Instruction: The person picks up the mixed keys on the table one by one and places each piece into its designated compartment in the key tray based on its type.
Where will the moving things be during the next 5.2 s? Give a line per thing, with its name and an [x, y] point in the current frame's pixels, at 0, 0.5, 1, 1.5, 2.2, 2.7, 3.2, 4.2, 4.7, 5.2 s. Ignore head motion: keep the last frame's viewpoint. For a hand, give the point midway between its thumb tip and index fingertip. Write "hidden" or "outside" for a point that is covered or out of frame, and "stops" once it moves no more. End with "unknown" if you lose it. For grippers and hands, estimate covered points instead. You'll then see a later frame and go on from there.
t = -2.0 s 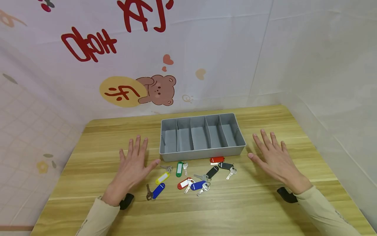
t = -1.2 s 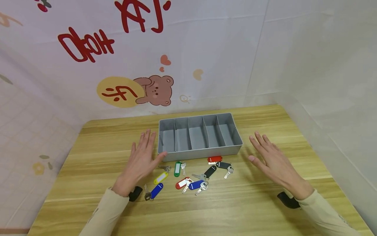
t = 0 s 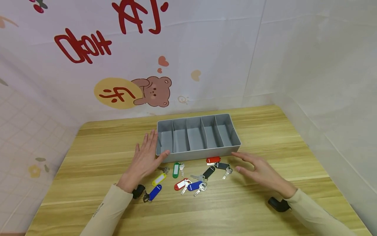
key with black tag: [224, 168] [224, 168] [224, 168] [224, 170] [229, 164] [239, 159] [239, 150] [232, 134] [228, 135] [226, 136]
right hand: [235, 161] [229, 166] [228, 168] [231, 171] [235, 166] [240, 157] [242, 146] [234, 128] [229, 129] [227, 130]

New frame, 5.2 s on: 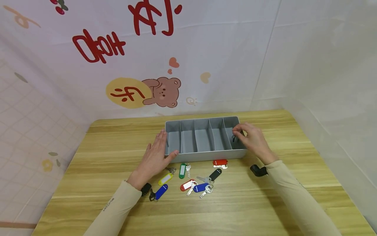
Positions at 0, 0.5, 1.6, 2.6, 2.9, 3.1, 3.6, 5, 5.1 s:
right hand: [235, 133] [234, 130] [237, 145] [217, 171] [214, 178] [212, 184] [210, 189] stops

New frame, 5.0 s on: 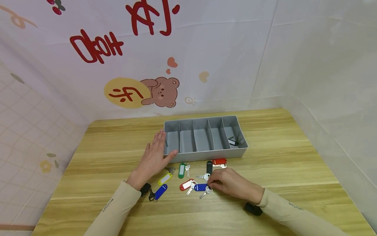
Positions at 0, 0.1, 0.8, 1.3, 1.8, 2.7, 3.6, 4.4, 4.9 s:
key with blue tag: [203, 189] [204, 189] [216, 180] [221, 169] [221, 151] [222, 135] [219, 137] [219, 143] [219, 143]
right hand: [210, 187] [210, 187] [216, 179] [221, 165] [223, 147] [224, 131] [220, 132] [221, 130] [227, 138]

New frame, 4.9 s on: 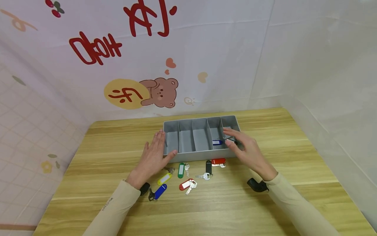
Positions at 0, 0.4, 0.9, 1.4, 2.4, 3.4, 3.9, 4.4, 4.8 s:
key with black tag: [207, 170] [207, 170] [207, 170] [207, 170] [207, 170] [208, 172] [208, 173] [210, 173] [215, 171]
right hand: [225, 138] [227, 144] [223, 159] [214, 172] [208, 176] [211, 177] [212, 177] [214, 174] [216, 171]

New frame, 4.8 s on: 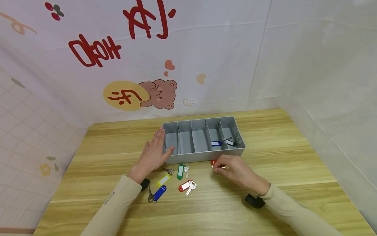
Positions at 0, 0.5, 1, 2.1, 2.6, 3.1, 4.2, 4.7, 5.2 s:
key with black tag: [214, 172] [217, 171] [221, 163] [232, 141] [237, 139] [234, 141] [229, 139] stops
right hand: [215, 172] [217, 169] [221, 160] [234, 137] [237, 132] [235, 135] [238, 131] [236, 137] [237, 137]

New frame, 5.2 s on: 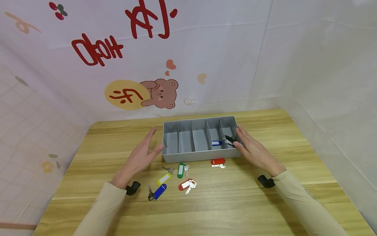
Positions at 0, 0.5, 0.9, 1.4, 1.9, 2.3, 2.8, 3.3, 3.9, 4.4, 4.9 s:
key with blue tag: [158, 193] [158, 193] [158, 193] [158, 193] [158, 193] [159, 191] [159, 186] [162, 181] [178, 164] [192, 154] [207, 147]
left hand: [159, 137] [157, 156] [157, 179] [157, 197] [157, 202] [155, 200] [155, 188] [162, 179] [177, 162] [193, 150] [208, 141]

